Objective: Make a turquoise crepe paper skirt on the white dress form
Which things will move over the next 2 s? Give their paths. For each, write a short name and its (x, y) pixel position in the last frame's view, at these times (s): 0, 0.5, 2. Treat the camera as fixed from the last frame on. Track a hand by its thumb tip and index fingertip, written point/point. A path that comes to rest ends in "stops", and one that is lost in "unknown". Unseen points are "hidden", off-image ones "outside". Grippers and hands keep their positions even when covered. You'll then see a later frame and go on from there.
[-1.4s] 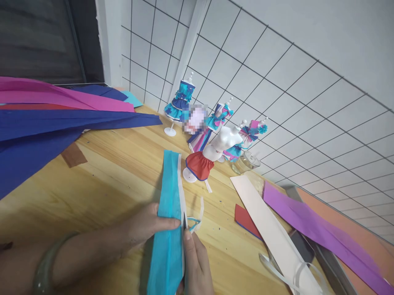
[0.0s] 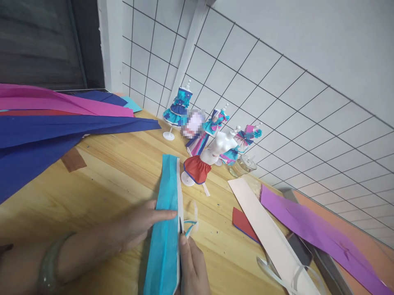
left hand: (181, 213)/(183, 215) (183, 225)/(185, 222) (182, 222)/(182, 222)
right hand: (187, 240)/(176, 232) (184, 247)/(178, 234) (184, 241)/(178, 231)

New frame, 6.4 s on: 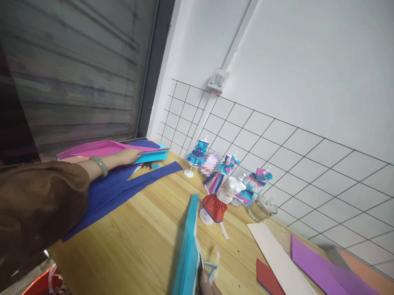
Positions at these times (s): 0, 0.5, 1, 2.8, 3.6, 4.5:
long red crepe paper strip: hidden (92, 174) (148, 178) stops

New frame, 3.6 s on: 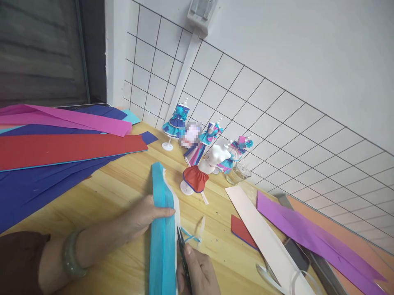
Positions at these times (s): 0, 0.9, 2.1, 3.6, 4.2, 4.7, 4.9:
turquoise crepe paper strip with white edge: (163, 230) (165, 237) (170, 239) stops
black thread snips: (183, 256) (181, 253) (185, 240) stops
left hand: (178, 210)/(174, 206) (182, 222)/(178, 215) (186, 232)/(182, 223) (186, 234)/(183, 227) (186, 232)/(183, 228) (186, 221)/(182, 221) (186, 223)/(183, 221)
right hand: (186, 242)/(182, 292) (184, 241)/(175, 275) (187, 243)/(183, 234) (189, 239)/(180, 233) (188, 240)/(182, 236) stops

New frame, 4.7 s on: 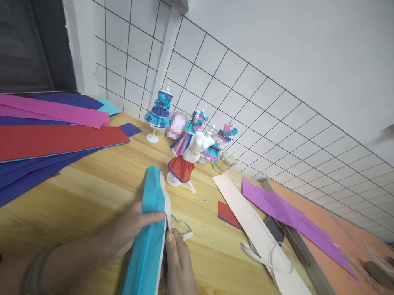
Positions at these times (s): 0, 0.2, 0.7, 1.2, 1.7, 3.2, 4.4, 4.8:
black thread snips: (167, 232) (168, 230) (170, 230) (171, 229) (170, 229) (166, 240) stops
left hand: (170, 212)/(167, 212) (170, 214)/(167, 212) (171, 220)/(167, 219) (171, 222)/(169, 219) (171, 221)/(170, 220) (167, 209)/(164, 208) (168, 216)/(164, 211) (168, 218)/(166, 212)
right hand: (170, 234)/(167, 230) (171, 234)/(168, 229) (173, 231)/(169, 227) (174, 231)/(168, 225) (174, 232)/(168, 225) (169, 231)/(156, 242) (173, 231)/(161, 229) (173, 233)/(162, 232)

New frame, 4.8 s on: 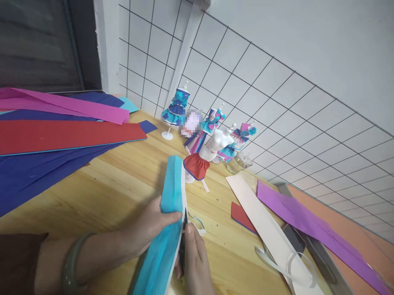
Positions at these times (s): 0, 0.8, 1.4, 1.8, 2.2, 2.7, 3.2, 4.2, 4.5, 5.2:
left hand: (185, 213)/(182, 207) (186, 214)/(182, 210) (186, 215)/(185, 211) (186, 215)/(183, 214) (187, 214)/(185, 214) (184, 207)/(184, 204) (186, 212)/(185, 211) (188, 220)/(186, 216) stops
right hand: (189, 227)/(177, 226) (189, 227)/(176, 245) (187, 228)/(180, 226) (187, 227)/(175, 233) (188, 224)/(177, 242) (183, 226)/(174, 242) unknown

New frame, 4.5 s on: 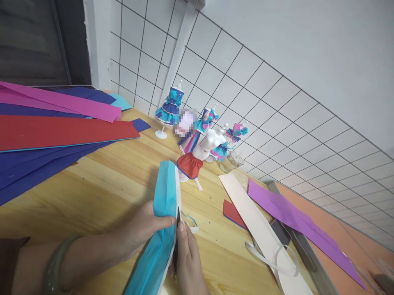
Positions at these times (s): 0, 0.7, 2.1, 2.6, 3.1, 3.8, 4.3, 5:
right hand: (182, 225)/(167, 219) (184, 222)/(166, 220) (182, 222)/(168, 216) (181, 221)/(171, 210) (182, 222)/(170, 211) stops

